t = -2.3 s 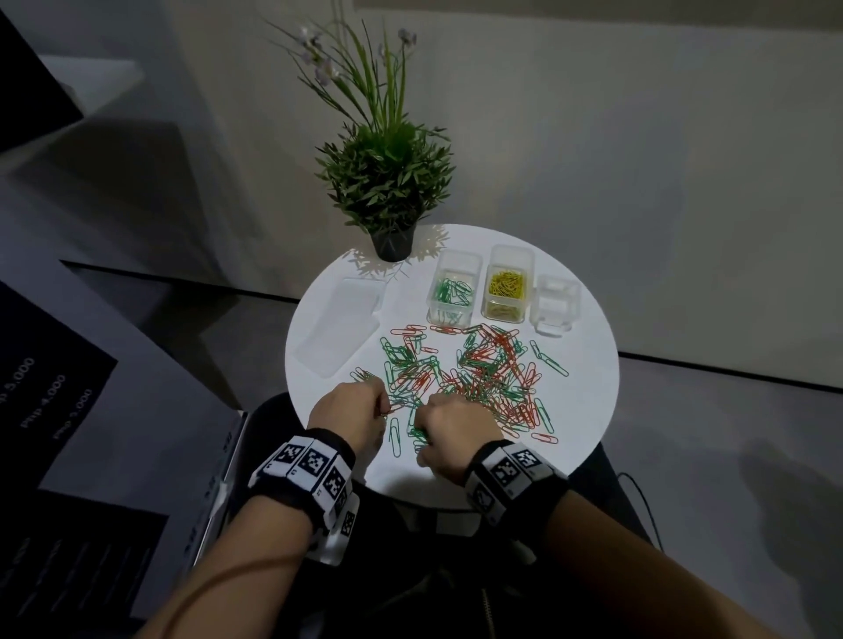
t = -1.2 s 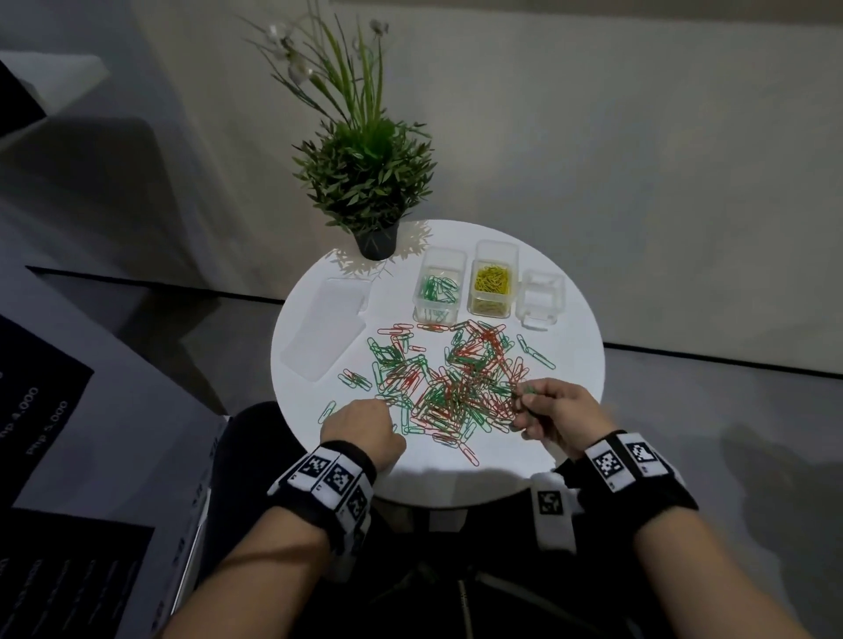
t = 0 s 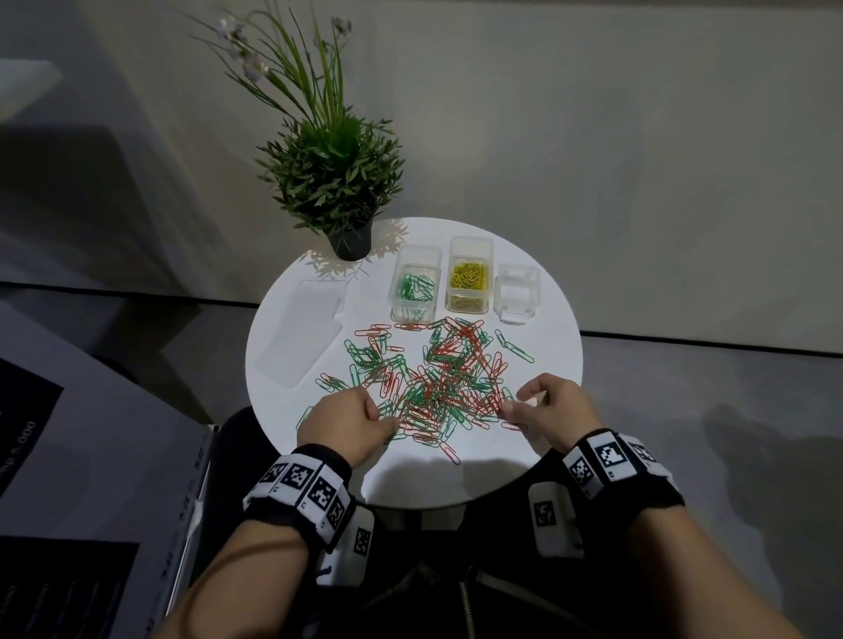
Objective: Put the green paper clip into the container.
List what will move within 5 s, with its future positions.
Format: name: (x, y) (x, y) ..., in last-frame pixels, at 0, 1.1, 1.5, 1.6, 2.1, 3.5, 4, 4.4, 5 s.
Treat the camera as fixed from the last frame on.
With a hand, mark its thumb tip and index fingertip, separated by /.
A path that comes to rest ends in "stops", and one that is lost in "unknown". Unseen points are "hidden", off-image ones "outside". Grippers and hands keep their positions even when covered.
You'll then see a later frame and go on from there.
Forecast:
bunch of green paper clips: hidden (534, 382) (541, 381) (553, 369) hidden (526, 355) (496, 348) (473, 342) (476, 339)
bunch of green paper clips: hidden (355, 382) (354, 382) (350, 381) (347, 401) hidden hidden (392, 337) (387, 347)
left hand: (388, 415)/(368, 421) (344, 397)/(367, 374) (346, 398)/(372, 381) (342, 397)/(366, 379) (348, 393)/(370, 378) (381, 342)/(388, 339) (448, 351)/(450, 348) (411, 340)/(413, 346) (409, 350)/(415, 353)
right hand: (500, 401)/(520, 403) (528, 384)/(516, 384) (532, 368)/(528, 373) (538, 339)/(545, 355) (520, 363)/(520, 356) (533, 354)/(521, 339) (488, 357)/(488, 344) (476, 353)/(469, 362) (466, 341)/(451, 344)

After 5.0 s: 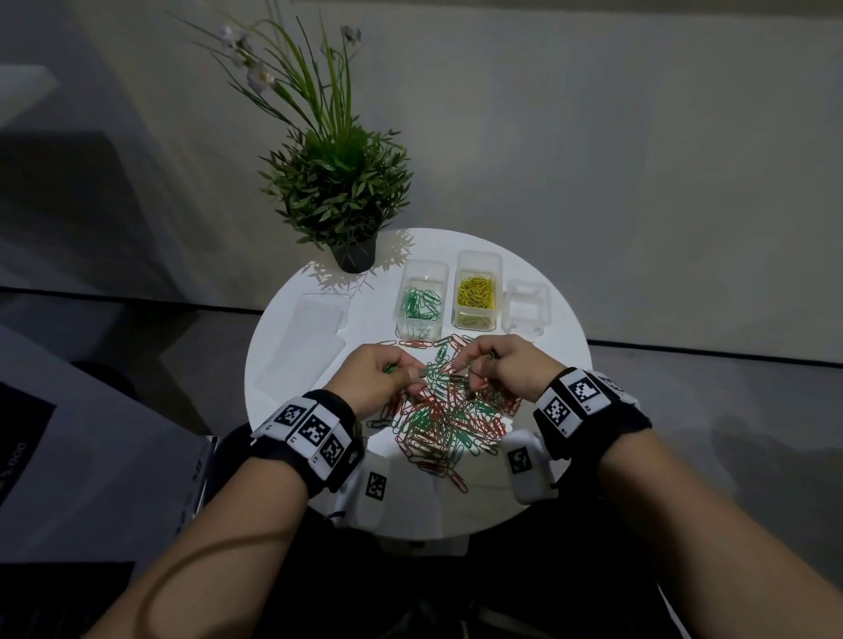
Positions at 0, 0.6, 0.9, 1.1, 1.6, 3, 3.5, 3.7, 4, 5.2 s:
bunch of green paper clips: (485, 361) (469, 325) (461, 281) (462, 287) (439, 291) (420, 297) hidden hidden hidden hidden
bunch of green paper clips: (393, 369) (410, 303) (417, 292) hidden hidden hidden hidden hidden hidden hidden
left hand: (415, 372)/(422, 375) (406, 313)/(414, 315) (417, 275)/(427, 268) (430, 270)/(443, 253) (430, 296)/(432, 292) (385, 328)/(393, 327) (351, 381)/(359, 379) (344, 434)/(339, 436) (379, 456)/(361, 439) (376, 411)/(380, 425)
right hand: (474, 361)/(459, 365) (458, 305)/(455, 310) (463, 252)/(439, 266) (464, 262)/(445, 270) (441, 273)/(442, 263) (421, 246)/(416, 244) (439, 262)/(427, 239) (456, 344)/(446, 332) (438, 413)/(419, 403) (520, 397)/(496, 387)

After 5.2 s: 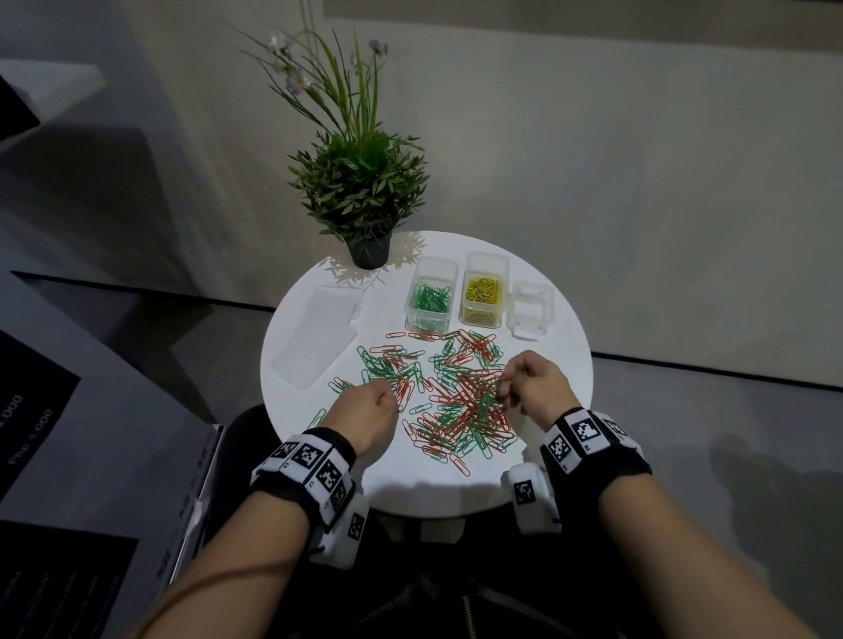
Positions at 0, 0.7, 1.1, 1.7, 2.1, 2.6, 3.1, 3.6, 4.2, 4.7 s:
bunch of green paper clips: (507, 394) (505, 393) (502, 397) (504, 401) (506, 403) (538, 387) hidden hidden (491, 389) hidden
left hand: (384, 396)/(388, 409) (433, 390)/(431, 402) (424, 382)/(422, 395) (453, 416)/(438, 413) (434, 411)/(431, 409) (473, 427)/(446, 417) (419, 392)/(423, 401) (413, 380)/(413, 380) (421, 395)/(426, 387) (408, 378)/(412, 388)
right hand: (522, 389)/(500, 378) (493, 408)/(494, 409) (500, 430)/(489, 406) (483, 425)/(489, 419) (502, 390)/(506, 395) (538, 376)/(524, 367) (491, 410)/(486, 397) (467, 405)/(464, 413) (499, 393)/(486, 388) (469, 438)/(446, 412)

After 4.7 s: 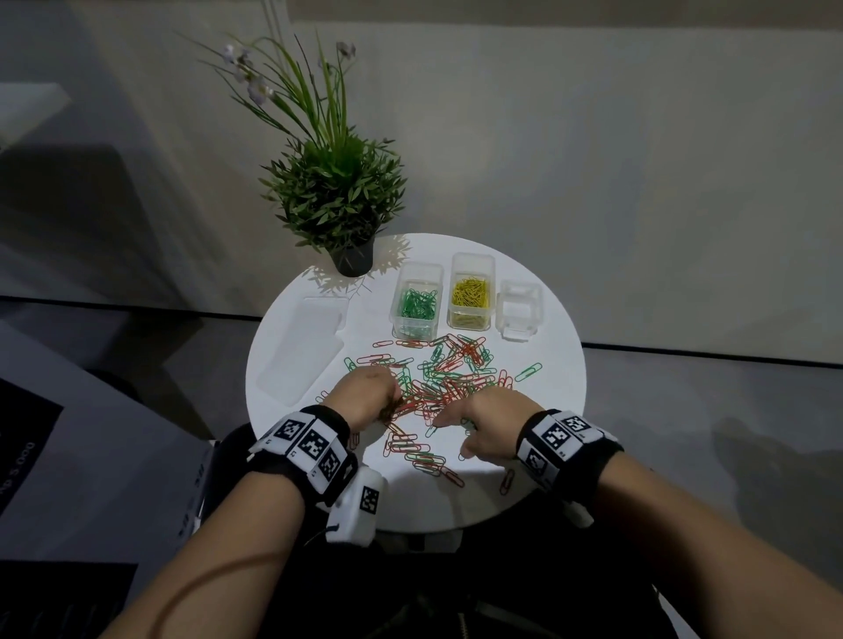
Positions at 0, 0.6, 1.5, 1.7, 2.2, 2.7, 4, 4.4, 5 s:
left hand: (395, 389)/(399, 400) (393, 434)/(395, 435) (394, 417)/(396, 420) (394, 421)/(402, 429) (378, 342)/(377, 354) (398, 261)/(406, 278) (387, 327)/(402, 306) (393, 326)/(407, 308) (395, 330)/(412, 313)
right hand: (461, 447)/(437, 421) (455, 429)/(458, 431) (463, 433)/(469, 431) (477, 436)/(472, 439) (449, 407)/(456, 418) (422, 263)/(421, 266) unknown

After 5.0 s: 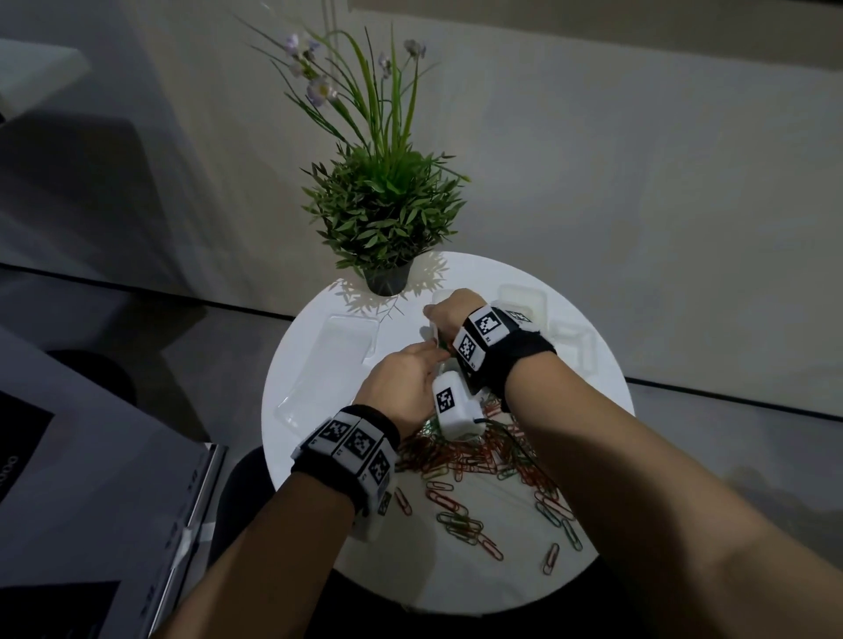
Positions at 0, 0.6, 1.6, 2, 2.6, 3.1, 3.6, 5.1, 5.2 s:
bunch of green paper clips: hidden hidden hidden hidden hidden hidden (497, 412) (511, 415) (516, 415)
left hand: (437, 371)/(455, 351) (410, 386)/(426, 342) (389, 421)/(397, 419) (389, 415)/(400, 419) (397, 403)/(401, 413) (410, 419)/(407, 427) (392, 416)/(410, 415) (380, 413)/(378, 407) (382, 414)/(391, 402)
right hand: (434, 313)/(436, 317) (464, 331)/(460, 339) (545, 462)/(535, 459) (485, 399)/(463, 384) (491, 410)/(476, 398) (471, 413)/(466, 406) (507, 411)/(487, 401) (496, 385)/(499, 389) (497, 394)/(503, 394)

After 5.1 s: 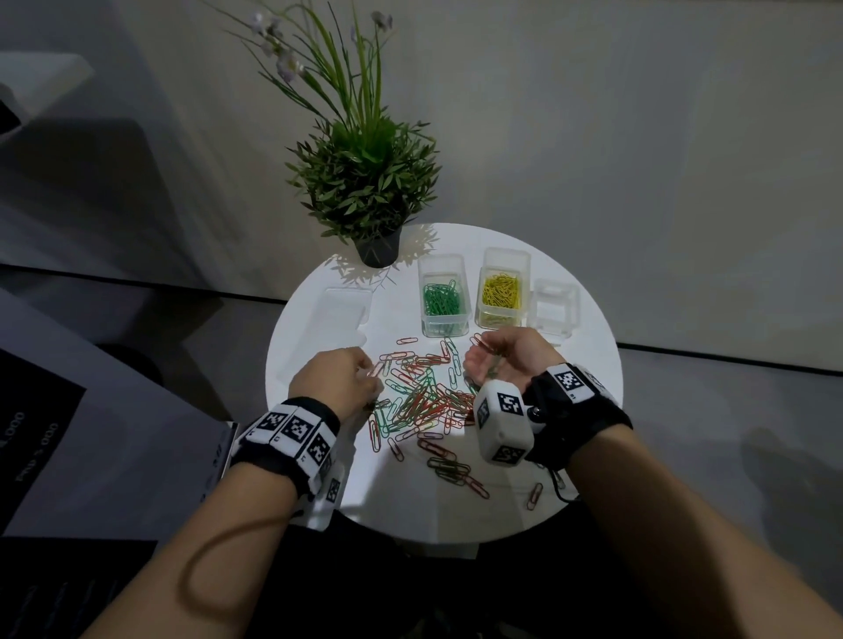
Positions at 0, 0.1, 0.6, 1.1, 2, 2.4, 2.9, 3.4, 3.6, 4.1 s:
bunch of green paper clips: hidden hidden hidden hidden (400, 370) (413, 327) (429, 274) hidden hidden hidden
bunch of green paper clips: (495, 368) (500, 368) hidden hidden (525, 376) (554, 380) hidden hidden hidden hidden
left hand: (372, 372)/(370, 368) (373, 373)/(382, 362) (389, 381)/(388, 381) (403, 380)/(395, 370) (400, 364)/(389, 384) (451, 353)/(461, 364) (429, 248)/(444, 257) (385, 272)/(406, 271) (376, 304)/(395, 303) (397, 415)/(395, 405)
right hand: (480, 341)/(483, 344) (482, 350)/(487, 349) (456, 368)/(462, 356) (462, 377)/(462, 376) (535, 377)/(534, 387) (572, 377)/(561, 385) (475, 286)/(474, 299) (436, 255)/(435, 254) (449, 259)/(441, 258) (521, 423)/(522, 401)

